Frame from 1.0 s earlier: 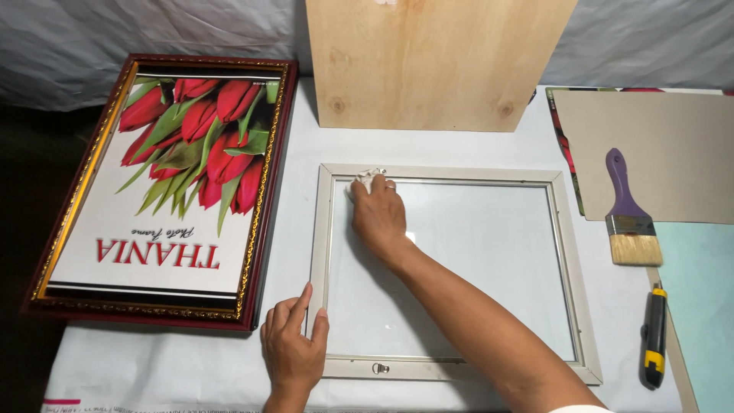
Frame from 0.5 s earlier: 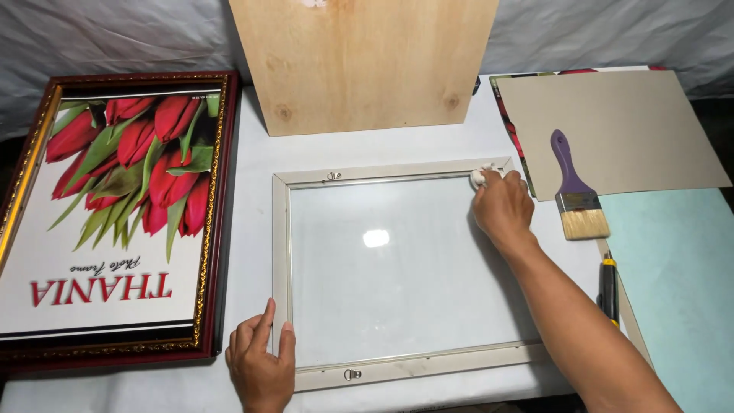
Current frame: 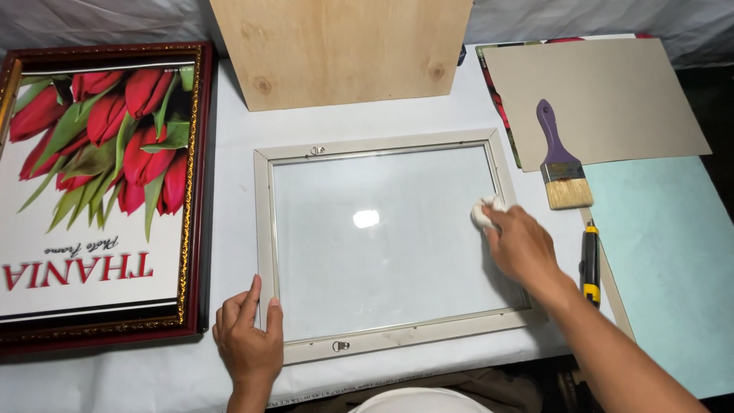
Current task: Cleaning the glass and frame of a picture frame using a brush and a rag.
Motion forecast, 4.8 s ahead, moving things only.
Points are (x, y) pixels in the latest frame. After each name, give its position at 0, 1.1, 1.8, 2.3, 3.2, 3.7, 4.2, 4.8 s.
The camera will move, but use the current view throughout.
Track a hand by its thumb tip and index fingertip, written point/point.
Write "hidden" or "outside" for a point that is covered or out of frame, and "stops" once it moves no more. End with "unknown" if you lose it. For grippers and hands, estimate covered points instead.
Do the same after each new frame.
white rag: (484, 212) (351, 276) (319, 161) (418, 150) (496, 186) (486, 239) (474, 302) (311, 332)
left hand: (275, 304)/(257, 279) (331, 257)/(340, 247) (314, 166)/(304, 163) (413, 159)/(405, 153) (485, 186)/(483, 187) (510, 286)/(513, 288) (469, 296)/(466, 302) (294, 329)/(303, 334)
right hand: (489, 229)/(486, 206) (384, 275)/(393, 258) (504, 179)/(505, 169) (504, 182)/(500, 167) (506, 179)/(501, 167) (503, 176)/(504, 166) (494, 179)/(505, 170) (499, 176)/(506, 172)

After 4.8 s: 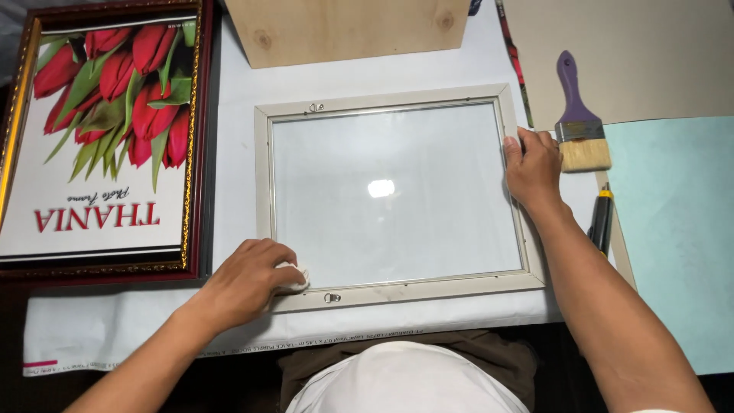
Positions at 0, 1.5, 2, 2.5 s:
white rag: (294, 278) (549, 190) stops
purple-handled paintbrush: (578, 119) (584, 105) (371, 114) (504, 112)
left hand: (285, 278)/(294, 284) (272, 212)/(258, 190) stops
right hand: (509, 138)/(519, 134) (559, 139)/(607, 115) (350, 109)/(358, 90) (496, 110)/(497, 95)

